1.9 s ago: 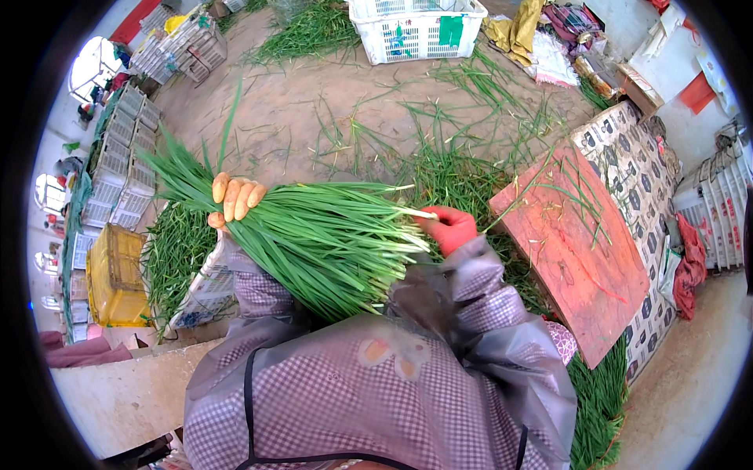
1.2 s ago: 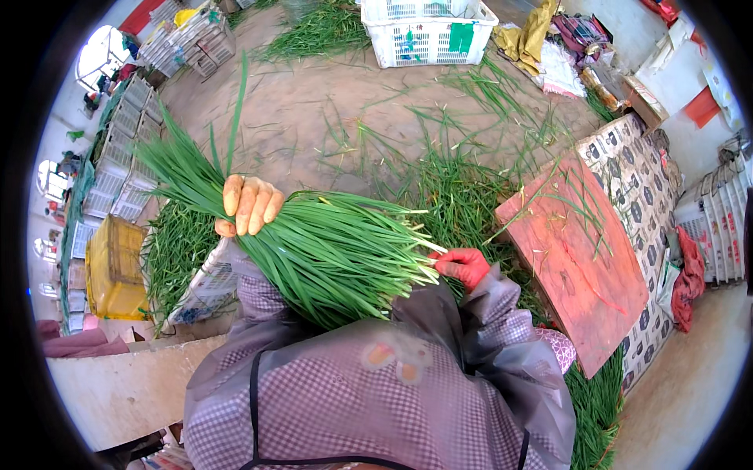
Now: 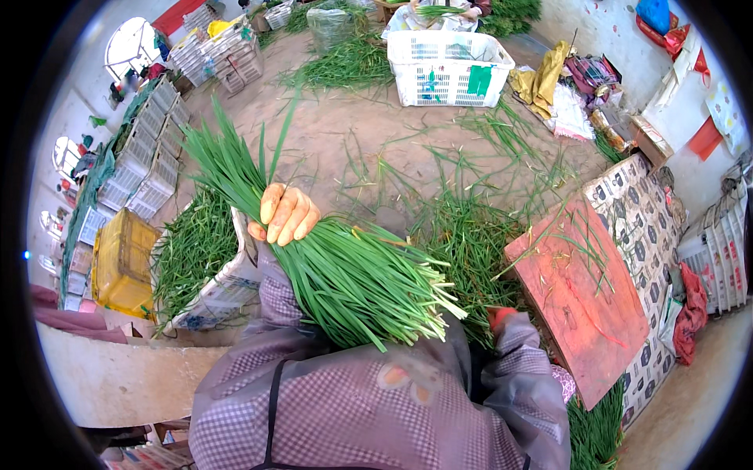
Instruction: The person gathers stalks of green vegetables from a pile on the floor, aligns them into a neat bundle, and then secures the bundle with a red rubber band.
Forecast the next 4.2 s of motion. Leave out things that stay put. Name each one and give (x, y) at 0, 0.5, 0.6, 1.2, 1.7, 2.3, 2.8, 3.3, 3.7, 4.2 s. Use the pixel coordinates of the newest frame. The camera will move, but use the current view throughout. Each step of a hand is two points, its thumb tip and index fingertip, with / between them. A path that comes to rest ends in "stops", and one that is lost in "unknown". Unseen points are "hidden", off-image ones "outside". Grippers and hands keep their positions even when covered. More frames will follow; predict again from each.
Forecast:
bundle of green chives: (335, 264) (326, 263) (325, 262) (333, 253) (333, 250) (335, 249) (345, 248) (350, 239) (350, 239) (351, 232)
left hand: (255, 236)/(264, 222) (262, 237)/(269, 221) (263, 236)/(270, 220) (256, 220)/(261, 201) (263, 210)/(267, 195) (268, 207)/(274, 188) (282, 198)/(289, 185) (289, 195)/(296, 189) (291, 193)/(296, 189) (294, 190)/(298, 186)
right hand: (487, 316)/(488, 307) (381, 240)/(372, 229) (387, 225)/(376, 213) (614, 279)/(610, 262) (431, 276)/(427, 273) (465, 286)/(456, 289) (470, 244)/(462, 244) (457, 264)/(450, 267) (448, 270)/(445, 265) (430, 249)/(427, 252)

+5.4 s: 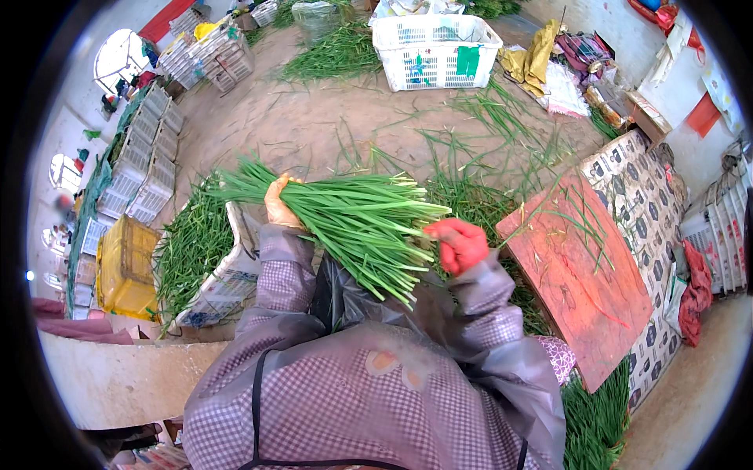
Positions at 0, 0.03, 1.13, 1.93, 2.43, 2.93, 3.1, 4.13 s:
left hand: (282, 181)/(288, 178) (282, 182)/(288, 179) (282, 187)/(288, 187) (280, 196)/(289, 193) stops
right hand: (443, 230)/(432, 232) (456, 232)/(444, 234) (450, 197)/(444, 201) (459, 256)/(460, 245) (466, 247)/(465, 252) (433, 237)/(439, 228) (461, 243)/(458, 248) (459, 259)/(452, 261)

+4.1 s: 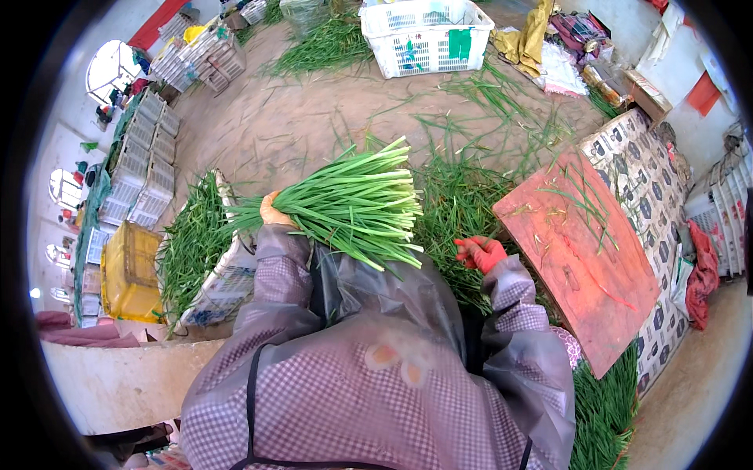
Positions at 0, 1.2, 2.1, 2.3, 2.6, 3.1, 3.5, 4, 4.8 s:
bundle of green chives: (341, 204) (344, 205) (346, 202) (344, 206) (343, 206) (347, 205) (340, 211) (316, 225) (314, 228)
left hand: (273, 195)/(285, 191) (275, 199)/(286, 195) (273, 203)/(285, 196) (274, 199)/(287, 193) (276, 199)/(288, 194) (277, 198)/(288, 193) (265, 193)/(270, 187) (242, 204)/(244, 192) (238, 208)/(241, 193)
right hand: (455, 242)/(449, 244) (449, 246)/(446, 245) (402, 285)/(410, 236) (443, 253)/(444, 242) (448, 269)/(447, 247) (445, 268)/(439, 247) (419, 254)/(418, 244) (404, 258)/(422, 216) (457, 263)/(462, 259)

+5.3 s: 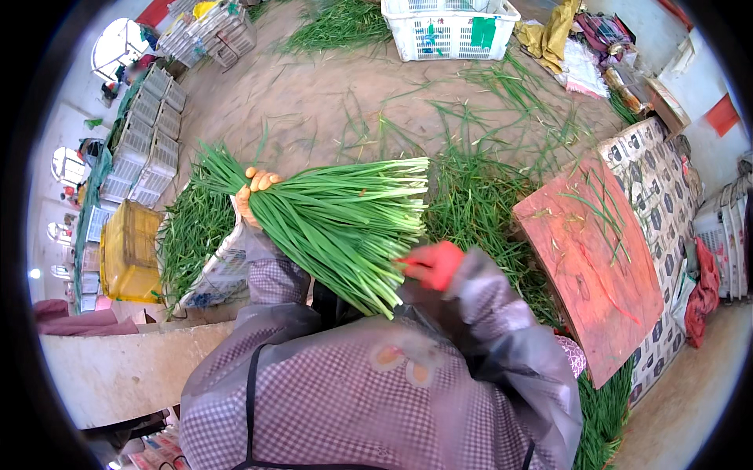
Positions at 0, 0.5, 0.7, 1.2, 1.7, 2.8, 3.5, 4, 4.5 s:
right hand: (410, 272)/(405, 268) (394, 230)/(396, 230) (405, 240)/(404, 237) (415, 265)/(419, 252) (404, 270)/(408, 277) (448, 210)/(450, 206) (527, 225)/(540, 251) (417, 216)/(403, 201) (370, 213)/(363, 193)

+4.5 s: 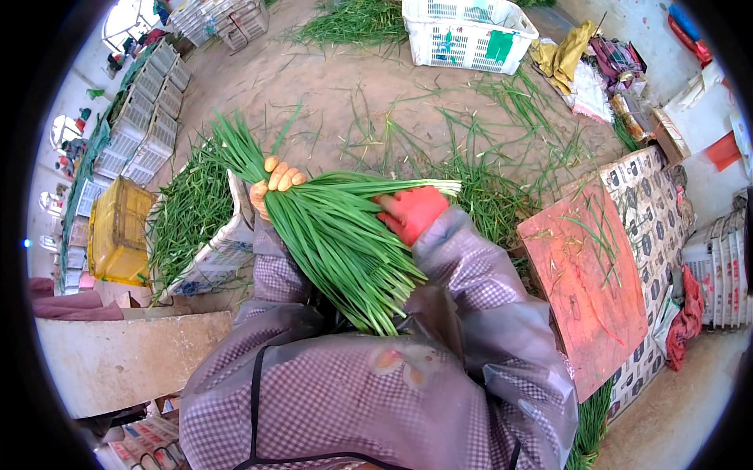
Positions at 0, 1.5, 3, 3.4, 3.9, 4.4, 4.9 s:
left hand: (264, 189)/(268, 172) (267, 184)/(274, 168) (252, 181)/(255, 163) (252, 182)/(254, 166) (260, 176)/(265, 160) stops
right hand: (384, 220)/(379, 198) (472, 216)/(464, 186) (433, 219)/(424, 225) (476, 270)/(486, 243) (469, 257)/(470, 250) (436, 193)/(435, 190) (493, 263)/(500, 257)

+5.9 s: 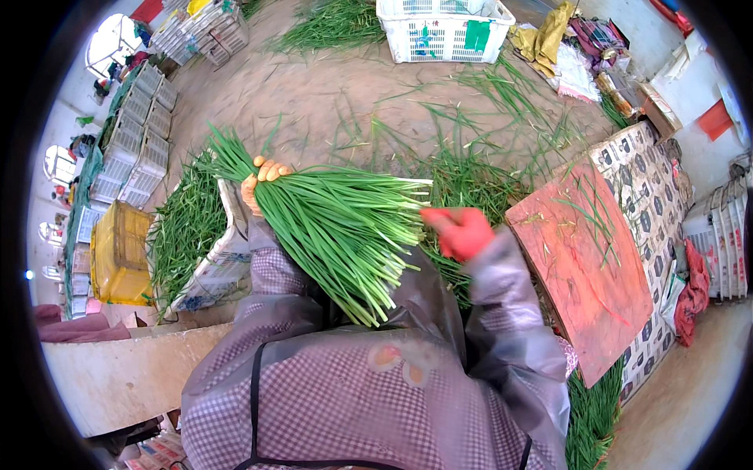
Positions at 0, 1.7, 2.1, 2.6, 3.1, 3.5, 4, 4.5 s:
bundle of green chives: (327, 221) (338, 207) (335, 207) (338, 203) stops
left hand: (254, 180)/(259, 160) (269, 169)/(276, 168) (268, 173)/(277, 172) (272, 173)/(283, 171) stops
right hand: (432, 216)/(427, 211) (449, 227)/(444, 233) (448, 250)/(448, 235) (458, 241)/(458, 236) (466, 237)/(467, 234) (424, 204)/(422, 191) (418, 207)/(413, 193) (482, 234)/(484, 231)

